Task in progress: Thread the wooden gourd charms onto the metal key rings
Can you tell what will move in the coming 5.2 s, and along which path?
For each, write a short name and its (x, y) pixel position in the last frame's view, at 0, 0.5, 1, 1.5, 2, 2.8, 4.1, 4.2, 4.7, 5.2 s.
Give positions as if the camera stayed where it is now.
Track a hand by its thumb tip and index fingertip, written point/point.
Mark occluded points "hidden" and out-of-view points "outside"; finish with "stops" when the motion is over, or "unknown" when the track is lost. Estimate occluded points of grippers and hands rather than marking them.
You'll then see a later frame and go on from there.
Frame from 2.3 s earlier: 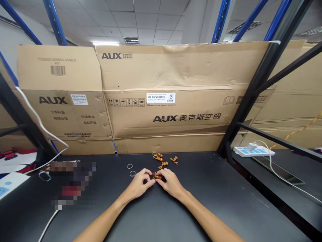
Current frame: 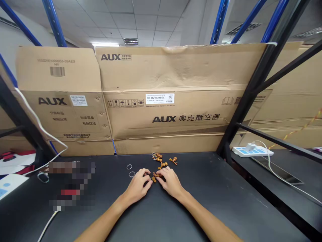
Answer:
wooden gourd charm with key ring: (155, 177) (154, 176) (153, 162) stops
wooden gourd charm: (163, 165) (163, 165) (163, 165) (163, 165) (163, 165) (162, 171) (157, 175) stops
metal key ring: (132, 174) (132, 174) (132, 174) (132, 174) (139, 176) (151, 178) (151, 174) (151, 174) (151, 178) (151, 175)
left hand: (151, 181)/(152, 185) (150, 181)/(151, 181) (151, 183)/(152, 173) (152, 182)/(151, 173) (152, 182)/(150, 173) (150, 180)/(151, 177) (148, 172)/(152, 177) (149, 173)/(152, 176) (150, 172)/(152, 177) (151, 176)/(153, 178)
right hand: (158, 177)/(156, 175) (158, 179)/(159, 180) (156, 181)/(155, 172) (156, 181)/(155, 172) (165, 171)/(162, 165) (163, 173)/(161, 170) (159, 176)/(157, 175) stops

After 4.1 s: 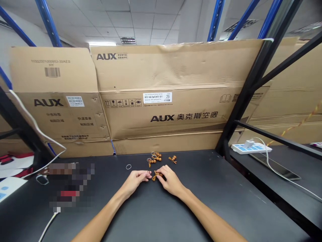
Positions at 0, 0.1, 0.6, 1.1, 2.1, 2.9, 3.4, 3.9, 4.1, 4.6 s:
metal key ring: (150, 173) (150, 173) (150, 178) (150, 175) (150, 178) (151, 181) (153, 178) stops
left hand: (148, 172)/(151, 176) (148, 173)/(151, 176) (149, 172)/(151, 177) (150, 175)/(152, 178) (151, 173)/(150, 182) (153, 179)/(154, 181) (153, 180)/(154, 182) (153, 176)/(154, 179) (153, 177)/(155, 179) (153, 179)/(154, 183)

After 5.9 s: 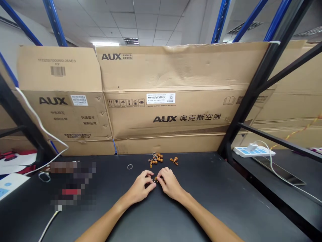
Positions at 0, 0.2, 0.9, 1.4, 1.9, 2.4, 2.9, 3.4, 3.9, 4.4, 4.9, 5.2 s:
metal key ring: (153, 180) (154, 180) (155, 181) (154, 181) (155, 182) (153, 181) (154, 181) (158, 187) (154, 181) stops
right hand: (158, 178)/(159, 181) (157, 179)/(158, 183) (159, 177)/(159, 181) (158, 179)/(159, 182) (159, 177)/(159, 181) (158, 179)/(158, 182) (159, 177)/(159, 180) (159, 177)/(159, 180) (159, 175)/(160, 179) (159, 177)/(160, 180) (158, 179)/(158, 182) (155, 183)/(155, 186)

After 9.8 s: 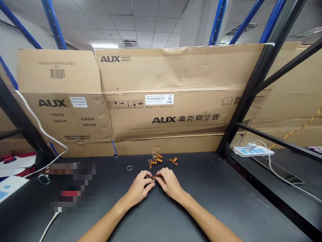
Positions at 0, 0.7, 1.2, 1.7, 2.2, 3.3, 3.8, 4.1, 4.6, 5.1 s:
wooden gourd charm: (155, 177) (152, 165) stops
wooden gourd charm: (174, 161) (174, 161) (171, 161) (157, 177) (158, 179) stops
metal key ring: (153, 179) (146, 164) stops
metal key ring: (129, 167) (129, 167) (147, 171) (154, 182) (152, 181) stops
left hand: (153, 183)/(155, 185) (146, 176)/(144, 168) (150, 182)/(153, 178) (153, 184)/(156, 182) (153, 184)/(153, 186) (152, 178)/(150, 185) (152, 177)/(150, 185) (152, 177)/(150, 185) (152, 177)/(150, 185) (152, 181)/(151, 186)
right hand: (158, 176)/(158, 177) (159, 178)/(160, 169) (168, 170)/(165, 166) (164, 177)/(157, 174) (159, 179)/(159, 179) (157, 181)/(156, 181) (156, 182)/(154, 182) (156, 182)/(154, 181) (157, 183)/(155, 183) (158, 181)/(156, 179)

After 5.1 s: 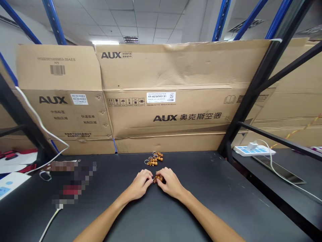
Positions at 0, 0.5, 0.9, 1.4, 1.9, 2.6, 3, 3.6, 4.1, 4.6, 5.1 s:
wooden gourd charm: (158, 178) (158, 177) (158, 177) (158, 176) (158, 177) (157, 179) (157, 179) (156, 177) (154, 169) (154, 164) (154, 164)
metal key ring: (152, 178) (152, 177) (153, 177) (153, 176) (153, 177) (152, 178) (152, 178) (152, 176) (149, 168) (149, 164) (149, 164)
left hand: (152, 179)/(152, 184) (153, 181)/(153, 185) (153, 179)/(154, 183) (153, 179)/(154, 184) (154, 180)/(153, 186) (154, 180)/(152, 187) (153, 182)/(151, 187) (152, 180)/(151, 183) (152, 180)/(154, 174) (150, 178)/(148, 167) (150, 179)/(153, 168)
right hand: (158, 179)/(156, 177) (159, 179)/(157, 178) (159, 178)/(157, 178) (159, 178)/(157, 177) (158, 178)/(156, 178) (157, 181)/(156, 180) (157, 181)/(156, 181) (158, 177)/(156, 175) (156, 182)/(154, 173) (160, 177)/(162, 165) (160, 176)/(162, 165)

